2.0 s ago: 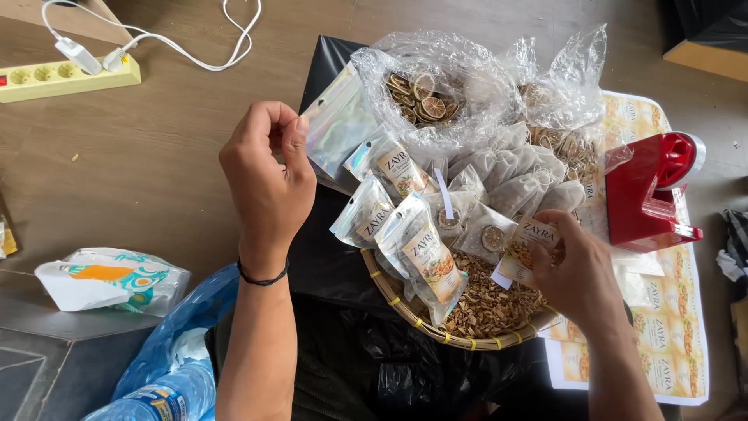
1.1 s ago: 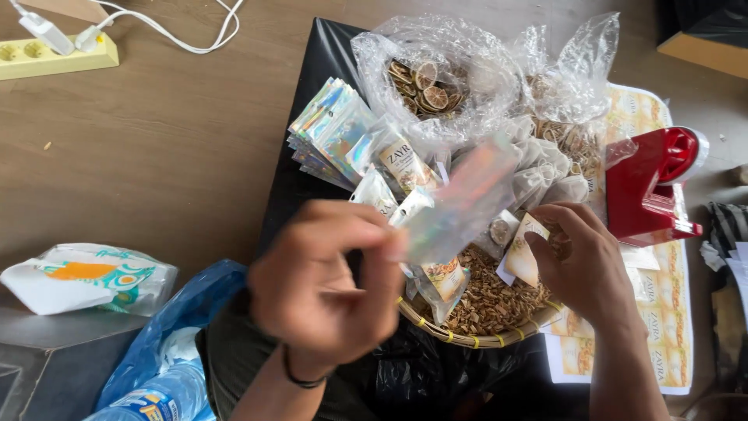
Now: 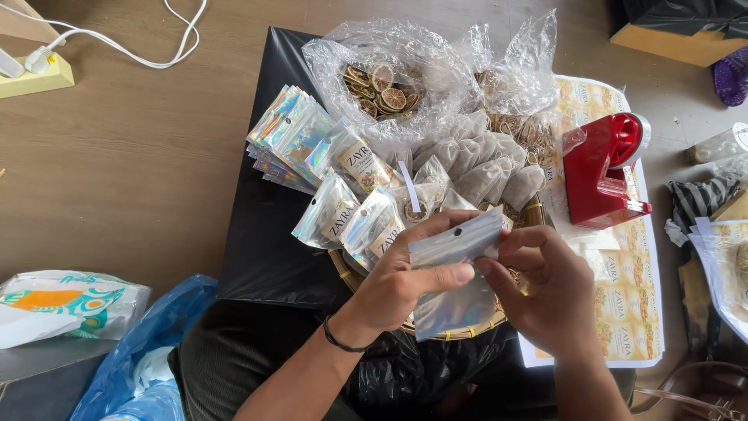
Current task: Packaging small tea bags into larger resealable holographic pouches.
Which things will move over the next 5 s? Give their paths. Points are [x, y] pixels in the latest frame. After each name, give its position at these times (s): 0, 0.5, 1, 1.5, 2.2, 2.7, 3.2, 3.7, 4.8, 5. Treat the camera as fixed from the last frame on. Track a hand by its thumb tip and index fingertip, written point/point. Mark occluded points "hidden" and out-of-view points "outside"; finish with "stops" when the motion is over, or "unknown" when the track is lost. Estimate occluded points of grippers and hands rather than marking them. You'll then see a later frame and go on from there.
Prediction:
holographic resealable pouch: [456, 275] [445, 292] [440, 298] [436, 297] [438, 298] [449, 307] [458, 307] [460, 311] [471, 326] [466, 324]
left hand: [462, 277]/[486, 223] [471, 294]/[491, 238] [468, 293]/[492, 249] [466, 292]/[492, 247] [457, 270]/[479, 231] [441, 232]/[446, 264] [441, 275]/[437, 283] [441, 281]/[439, 287] [439, 282]/[432, 288] [436, 284]/[426, 290]
right hand: [483, 274]/[503, 254] [474, 266]/[468, 230] [472, 253]/[464, 237] [471, 257]/[460, 258] [458, 258]/[451, 247] [471, 257]/[461, 256] [474, 287]/[459, 274] [470, 289]/[448, 267] [461, 309]/[440, 281] [465, 310]/[440, 282]

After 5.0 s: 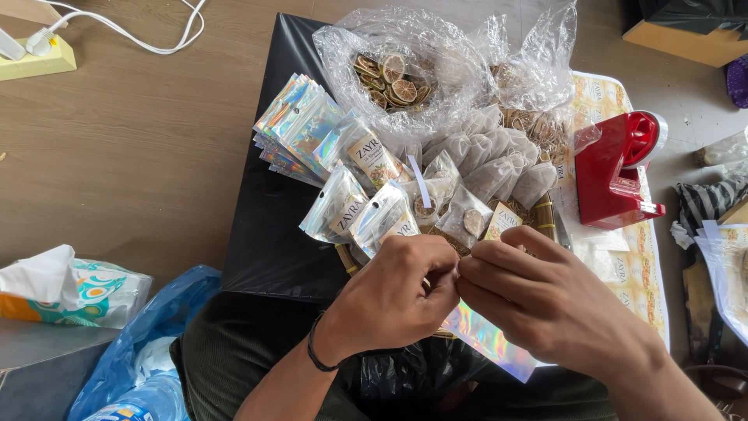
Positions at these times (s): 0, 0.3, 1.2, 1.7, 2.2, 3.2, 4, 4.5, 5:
holographic resealable pouch: [483, 325] [483, 328] [477, 323] [431, 312] [419, 308] [416, 292] [422, 269] [396, 259] [401, 265]
left hand: [454, 284]/[443, 289] [455, 281]/[441, 291] [471, 267]/[468, 270] [472, 272]/[489, 260] [459, 263]/[490, 242] [428, 214]/[479, 251] [404, 193]/[452, 223] [367, 184]/[426, 187] [380, 190]/[439, 205]
right hand: [480, 311]/[456, 282] [479, 306]/[457, 284] [482, 291]/[487, 288] [477, 276]/[484, 278] [470, 297]/[471, 304] [448, 275]/[485, 274] [481, 187]/[467, 186] [471, 225]/[476, 195] [468, 233]/[474, 200]

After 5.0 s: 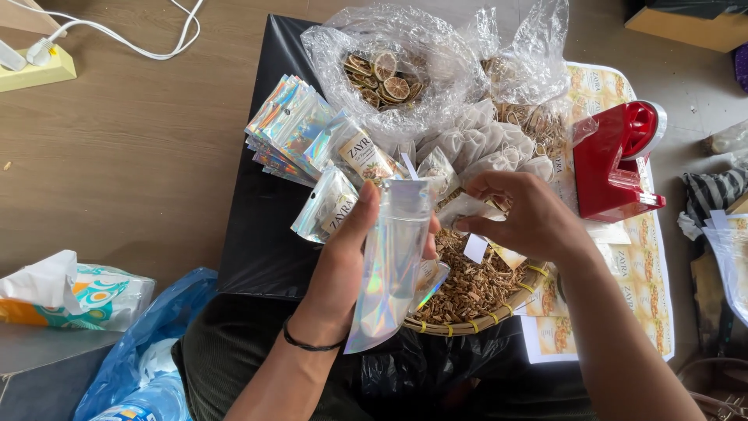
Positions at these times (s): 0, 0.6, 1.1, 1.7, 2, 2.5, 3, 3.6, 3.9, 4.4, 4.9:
holographic resealable pouch: [389, 264] [437, 284] [438, 285] [445, 288] [447, 296] [450, 305] [433, 297] [441, 301] [443, 297] [433, 294] [424, 292]
tea bag with dried citrus slice: [470, 212] [515, 172] [487, 205] [495, 226] [487, 247] [476, 265] [462, 251] [464, 265] [462, 263] [446, 272] [430, 280]
left hand: [365, 189]/[427, 202] [431, 216]/[480, 247] [439, 225]/[488, 239] [453, 235]/[488, 262] [462, 242]/[501, 272] [473, 254]/[499, 279] [438, 222]/[487, 250] [443, 238]/[503, 262] [455, 241]/[492, 270] [444, 238]/[478, 231] [439, 225]/[475, 262]
right hand: [463, 229]/[468, 196] [542, 187]/[546, 169] [510, 210]/[534, 199] [520, 223]/[502, 201] [516, 232]/[499, 226] [503, 262]/[494, 265] [477, 248]/[471, 230] [494, 252]/[482, 244] [499, 251]/[485, 232] [490, 244]/[472, 230] [480, 271]/[496, 283]

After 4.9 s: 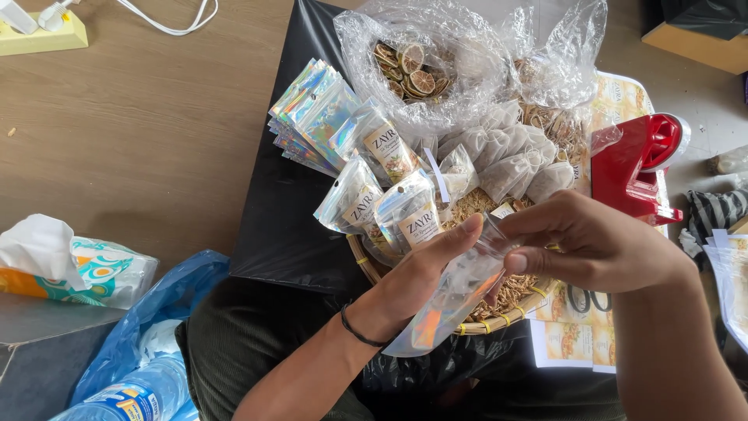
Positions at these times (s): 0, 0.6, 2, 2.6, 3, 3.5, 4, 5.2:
holographic resealable pouch: [452, 288] [447, 291] [449, 289] [445, 287] [443, 289] [451, 273] [425, 229] [466, 286]
tea bag with dried citrus slice: [467, 275] [456, 287] [444, 306] [434, 310] [432, 314] [442, 304] [432, 272] [464, 323]
tea bag with dried citrus slice: [457, 171] [457, 171] [457, 171] [457, 171] [457, 171] [457, 171] [457, 171] [485, 188]
left hand: [474, 221]/[506, 261] [472, 222]/[504, 252] [469, 220]/[473, 288] [472, 220]/[484, 281] [470, 219]/[482, 278] [457, 201]/[487, 242] [392, 147]/[466, 161] [463, 201]/[504, 245]
right hand: [513, 270]/[526, 283] [505, 265]/[511, 268] [481, 274]/[476, 287] [493, 277]/[483, 290] [493, 274]/[480, 296] [493, 234]/[479, 227] [510, 212]/[508, 195] [522, 194]/[531, 174]

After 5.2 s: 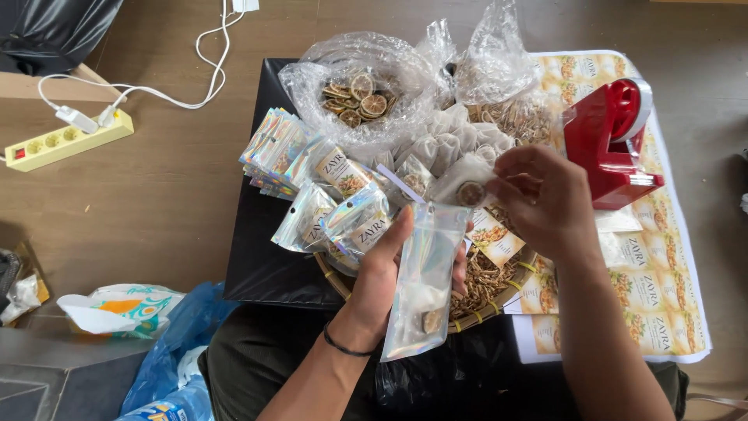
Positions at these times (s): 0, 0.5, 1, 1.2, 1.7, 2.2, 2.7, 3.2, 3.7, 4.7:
holographic resealable pouch: [423, 281] [442, 281] [436, 278] [438, 278] [437, 279] [437, 280] [438, 282] stops
tea bag with dried citrus slice: [423, 316] [438, 312] [434, 308] [435, 307] [435, 308] [433, 308] stops
tea bag with dried citrus slice: [463, 186] [484, 184] [473, 195] [477, 197] [483, 205] [478, 210] [473, 221] [474, 224] [479, 235] [475, 244]
left hand: [405, 205]/[459, 238] [432, 218]/[483, 238] [425, 214]/[475, 229] [426, 215]/[474, 229] [430, 219]/[477, 235] [431, 221]/[480, 243] [435, 224]/[478, 241] [439, 228]/[478, 247] [444, 232]/[482, 263] [453, 236]/[483, 265]
right hand: [493, 186]/[495, 165] [516, 189]/[530, 162] [502, 195]/[502, 168] [503, 192]/[501, 169] [511, 196]/[503, 176] [494, 215]/[491, 184] [483, 225]/[491, 210] [483, 230]/[482, 200] [477, 232]/[481, 216] [472, 246]/[471, 236]

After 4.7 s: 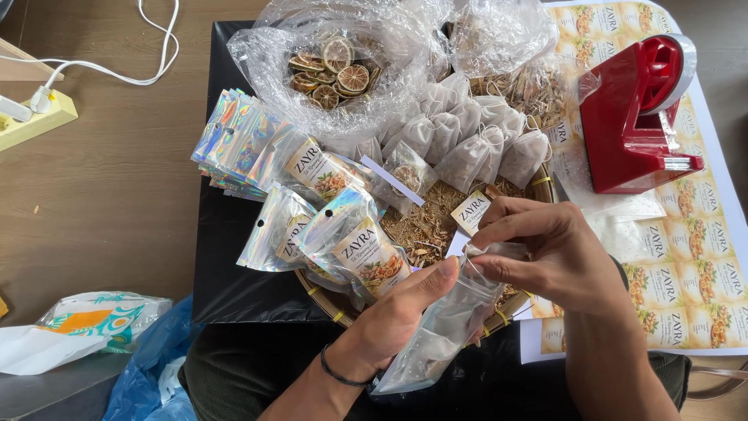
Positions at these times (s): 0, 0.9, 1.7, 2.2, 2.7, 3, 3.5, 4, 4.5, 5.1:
tea bag with dried citrus slice: [477, 270] [467, 277] [455, 295] [453, 305] [460, 298] [452, 306] [445, 318] [444, 321] [442, 317] [440, 332]
left hand: [449, 261]/[487, 293] [435, 253]/[489, 279] [434, 251]/[479, 284] [436, 256]/[481, 278] [438, 260]/[484, 301] [438, 259]/[475, 311] [434, 256]/[476, 302] [435, 256]/[472, 309] [434, 256]/[473, 294] [443, 264]/[476, 319]
right hand: [473, 272]/[472, 257] [494, 275]/[506, 276] [482, 300]/[482, 295] [471, 301]/[476, 316] [477, 290]/[485, 302] [472, 293]/[494, 313] [468, 289]/[480, 319] [475, 313]/[474, 324] [456, 315]/[476, 309] [456, 327]/[466, 327]

